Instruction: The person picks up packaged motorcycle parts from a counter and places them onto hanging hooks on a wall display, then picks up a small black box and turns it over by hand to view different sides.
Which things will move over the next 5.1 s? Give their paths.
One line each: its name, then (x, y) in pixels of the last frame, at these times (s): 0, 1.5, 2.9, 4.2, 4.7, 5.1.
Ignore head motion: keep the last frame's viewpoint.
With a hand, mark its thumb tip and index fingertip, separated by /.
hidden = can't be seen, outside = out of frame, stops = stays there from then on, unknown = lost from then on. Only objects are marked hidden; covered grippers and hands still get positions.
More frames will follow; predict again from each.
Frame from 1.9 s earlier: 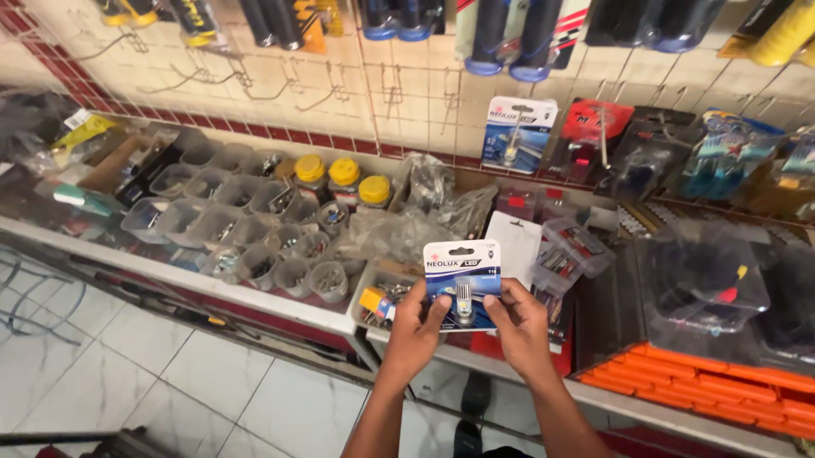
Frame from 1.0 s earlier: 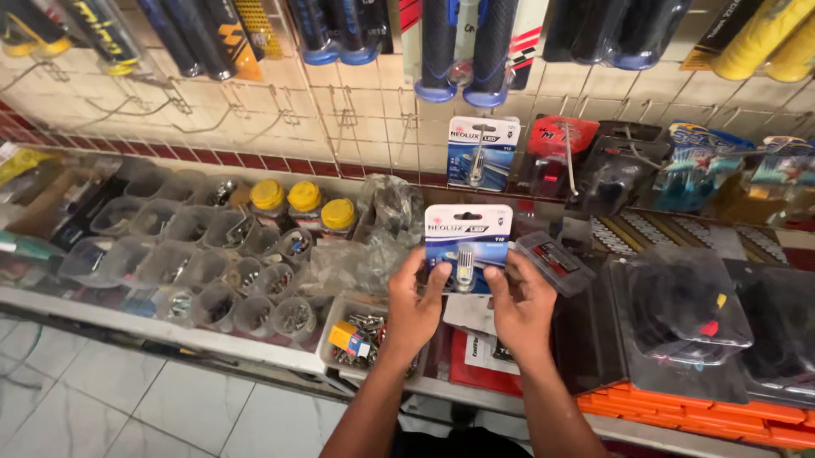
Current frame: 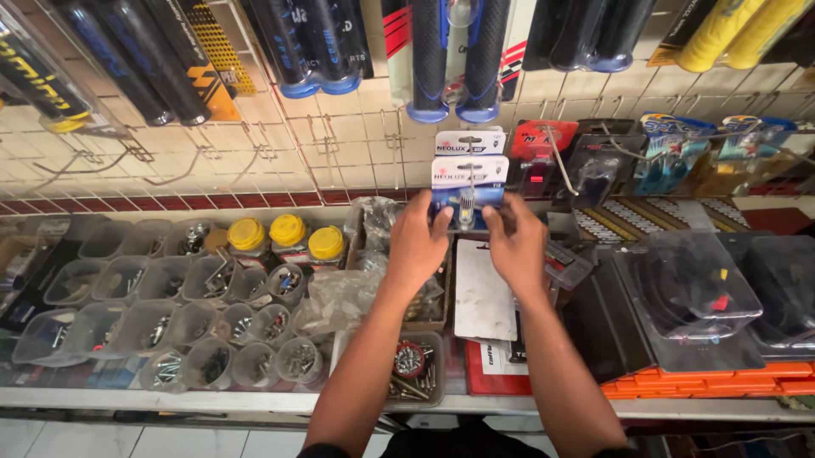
Neolux LED bulb blister pack: (469, 192) (466, 172) (457, 183) (457, 183) hidden hidden
left hand: (449, 210)/(437, 197) (450, 199)/(431, 172) (454, 231)/(429, 197) outside outside outside
right hand: (486, 208)/(490, 198) (482, 193)/(498, 166) (486, 237)/(502, 202) outside/(381, 434) outside outside

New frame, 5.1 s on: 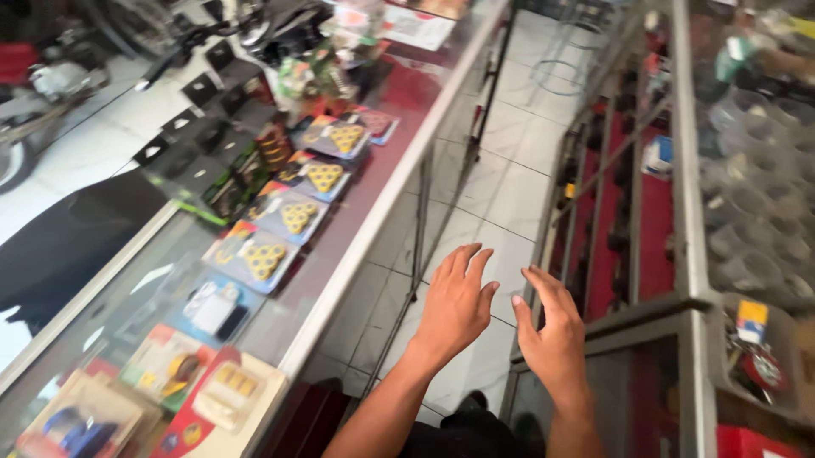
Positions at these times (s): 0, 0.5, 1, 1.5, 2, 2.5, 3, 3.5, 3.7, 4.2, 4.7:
small black Luximos box: (197, 193) (197, 193) (197, 193) (197, 193) (197, 193) (197, 193) (197, 179) (199, 173) (196, 174) (162, 189) (183, 199)
left hand: (491, 287)/(487, 251) (442, 265)/(430, 233) (418, 241)/(397, 212) (363, 249)/(334, 223) (296, 234)/(266, 208) (246, 199)/(204, 180) (229, 191)/(151, 176) (227, 190)/(155, 162) (221, 193)/(152, 167) (197, 201)/(113, 183) (220, 207)/(123, 192)
right hand: (516, 297)/(527, 269) (463, 263)/(465, 235) (443, 235)/(438, 209) (386, 241)/(374, 216) (328, 242)/(311, 216) (279, 209)/(266, 190) (192, 150)/(170, 143) (159, 144)/(143, 150) (163, 146)/(152, 152) (184, 151)/(167, 156) (222, 173)/(186, 156)

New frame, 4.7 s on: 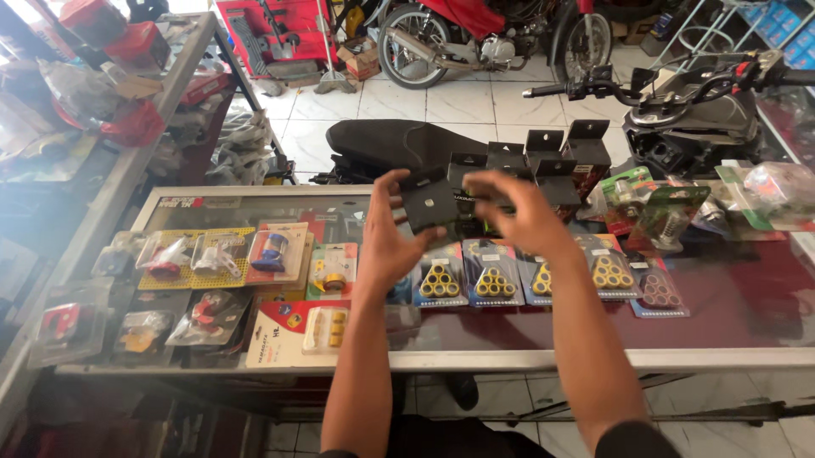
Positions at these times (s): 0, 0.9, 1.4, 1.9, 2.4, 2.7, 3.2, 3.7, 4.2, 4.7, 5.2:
small black Luximos box: (430, 206) (542, 349) (617, 442) outside outside outside outside outside hidden hidden hidden
left hand: (445, 232)/(407, 170) (533, 377)/(535, 314) outside/(625, 396) outside outside outside outside outside unknown
right hand: (475, 209)/(468, 177) (536, 392)/(573, 332) outside/(655, 438) outside outside outside outside outside unknown

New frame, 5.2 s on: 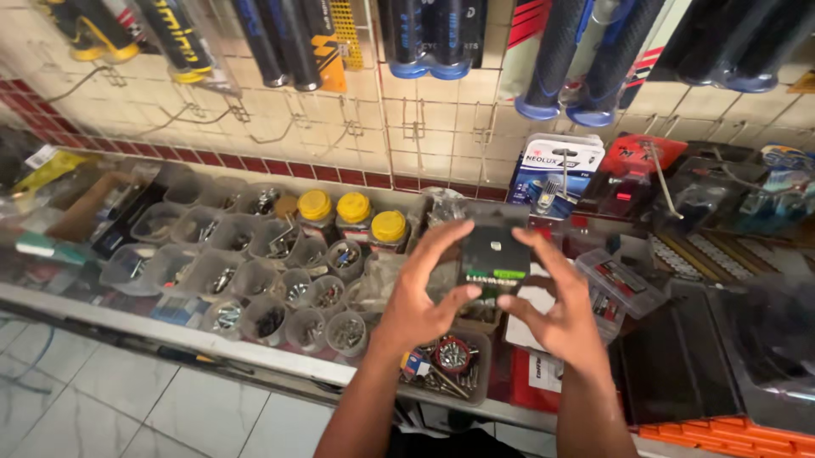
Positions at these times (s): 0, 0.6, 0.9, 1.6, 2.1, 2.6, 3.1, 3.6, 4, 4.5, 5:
small black Luximos box: (494, 258) (489, 212) (484, 174) (486, 161) (489, 160) (485, 167) (485, 167) (485, 167) (485, 167) hidden hidden
left hand: (479, 287)/(467, 225) (463, 222)/(455, 167) (461, 183)/(451, 132) (458, 176)/(454, 118) (458, 178)/(451, 121) (452, 197)/(436, 137) (422, 264)/(406, 212) (367, 331)/(329, 291) (323, 435)/(270, 408) outside outside
right hand: (498, 299)/(517, 233) (481, 242)/(501, 180) (474, 200)/(494, 141) (477, 181)/(500, 132) (474, 184)/(497, 139) (477, 200)/(503, 156) (440, 266)/(447, 233) (381, 328)/(372, 299) (334, 419)/(317, 387) outside outside

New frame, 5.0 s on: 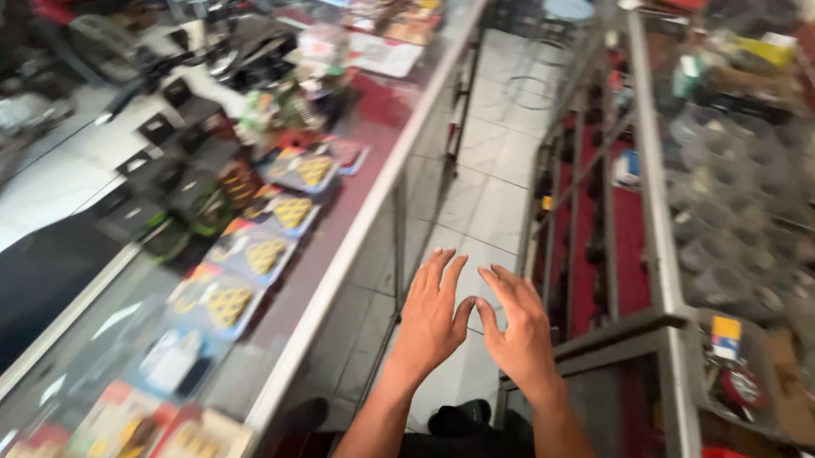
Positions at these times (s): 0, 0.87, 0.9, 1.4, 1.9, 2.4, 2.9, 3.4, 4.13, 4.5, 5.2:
small black Luximos box: (143, 223) (143, 223) (143, 223) (143, 223) (143, 223) (130, 239) (125, 240) (116, 229) (345, 241) (407, 255) (504, 246)
left hand: (471, 299)/(461, 257) (342, 278)/(313, 247) (340, 275)/(309, 245) (302, 253)/(271, 231) (183, 252)/(103, 239) (156, 254)/(51, 240) (144, 253)/(68, 242) (147, 249)/(50, 237) (369, 270)/(318, 227) (429, 308)/(382, 241) (499, 297)/(487, 222)
right hand: (481, 300)/(483, 268) (344, 266)/(329, 237) (341, 263)/(326, 234) (308, 245)/(287, 221) (230, 238)/(196, 223) (213, 233)/(172, 214) (209, 240)/(169, 216) (206, 237)/(146, 191) (370, 271)/(351, 218) (422, 280)/(410, 234) (506, 274)/(514, 238)

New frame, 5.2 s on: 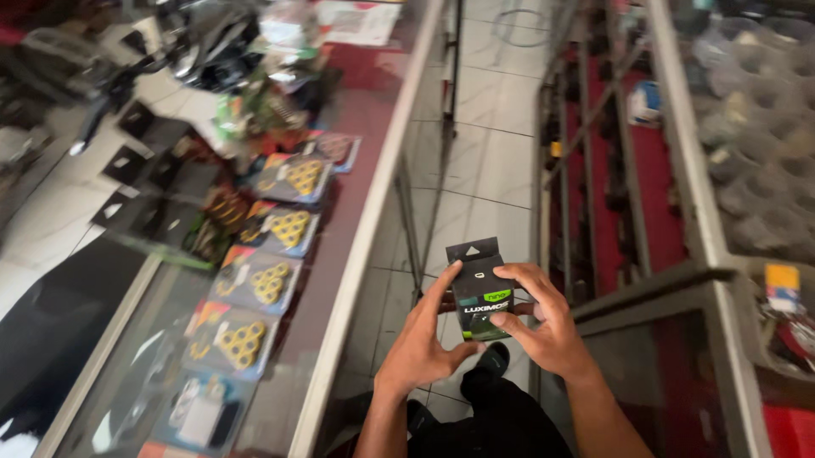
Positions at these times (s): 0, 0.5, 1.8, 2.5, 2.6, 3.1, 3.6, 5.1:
small black Luximos box: (481, 291) (583, 239) outside outside outside outside outside outside
left hand: (486, 348)/(459, 260) (572, 276)/(564, 208) outside outside outside outside outside outside
right hand: (492, 316)/(494, 272) (580, 275)/(602, 231) outside outside outside outside outside outside

